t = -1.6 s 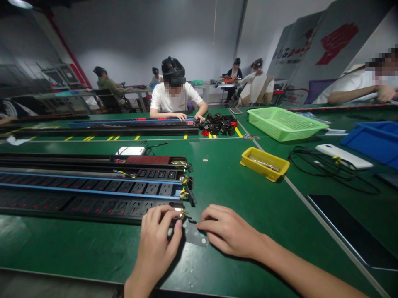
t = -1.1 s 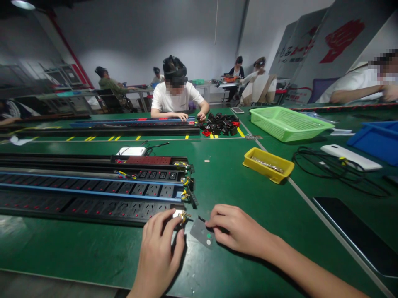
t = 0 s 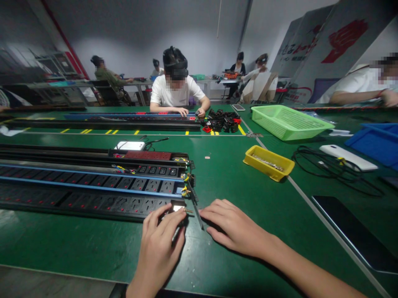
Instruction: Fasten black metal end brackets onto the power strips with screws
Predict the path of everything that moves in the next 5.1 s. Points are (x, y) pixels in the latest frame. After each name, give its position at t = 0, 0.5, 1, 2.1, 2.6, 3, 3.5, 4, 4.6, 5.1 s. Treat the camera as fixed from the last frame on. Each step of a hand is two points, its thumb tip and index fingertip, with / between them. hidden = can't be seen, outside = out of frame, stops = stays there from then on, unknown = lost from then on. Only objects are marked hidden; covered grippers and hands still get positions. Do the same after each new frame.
black metal end bracket: (198, 215) (193, 216) (190, 214) stops
left hand: (178, 226)/(186, 214) (178, 225)/(188, 215) (178, 225)/(186, 211) (173, 227)/(177, 216) (171, 229)/(174, 222) (168, 233)/(169, 239) (177, 247)/(178, 259) (178, 244)/(179, 260) (178, 242)/(177, 260) (179, 241)/(177, 260)
right hand: (208, 229)/(197, 216) (196, 227)/(191, 212) (189, 224)/(186, 207) (189, 224)/(186, 209) (191, 221)/(188, 212) (207, 205)/(214, 210) (210, 200)/(217, 208) stops

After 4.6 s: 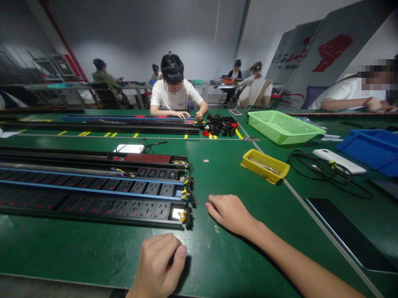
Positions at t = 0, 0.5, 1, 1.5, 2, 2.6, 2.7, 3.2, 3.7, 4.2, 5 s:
left hand: (179, 244)/(177, 264) (180, 244)/(177, 264) (179, 243)/(178, 264) (180, 243)/(178, 263) (179, 243)/(177, 263) (161, 228)/(162, 227) (162, 226)/(160, 221) (167, 225)/(166, 222) (168, 221)/(168, 225) (167, 223)/(166, 223) (161, 237)/(163, 234)

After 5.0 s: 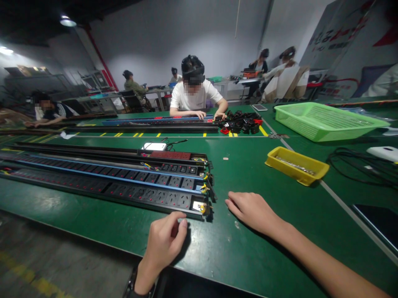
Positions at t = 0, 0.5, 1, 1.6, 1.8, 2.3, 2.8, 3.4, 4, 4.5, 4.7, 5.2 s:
left hand: (183, 222)/(185, 220) (190, 232)/(193, 232) (217, 231)/(217, 238) (206, 155)/(199, 160) (202, 159)/(197, 163) (201, 171)/(201, 172) (197, 170)/(197, 170) (192, 174)/(195, 171) (208, 163)/(209, 166) (210, 172)/(207, 169) (210, 171)/(210, 163) (210, 175)/(210, 167)
right hand: (228, 200)/(234, 207) (228, 200)/(234, 207) (227, 199)/(233, 206) (227, 198)/(235, 206) (228, 198)/(235, 207) (228, 199)/(235, 207) (227, 198)/(235, 207) (226, 195)/(233, 203) (220, 183)/(221, 185) (213, 178)/(213, 180) (213, 177)/(213, 179) (211, 175)/(213, 178)

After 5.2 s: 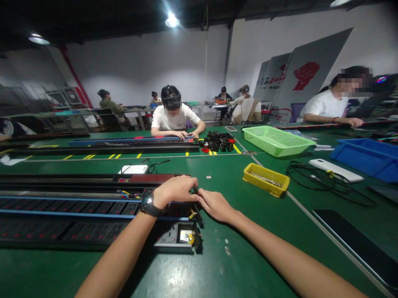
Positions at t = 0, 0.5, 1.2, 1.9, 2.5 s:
left hand: (197, 198)/(196, 188) (190, 192)/(194, 190) (192, 194)/(193, 195) stops

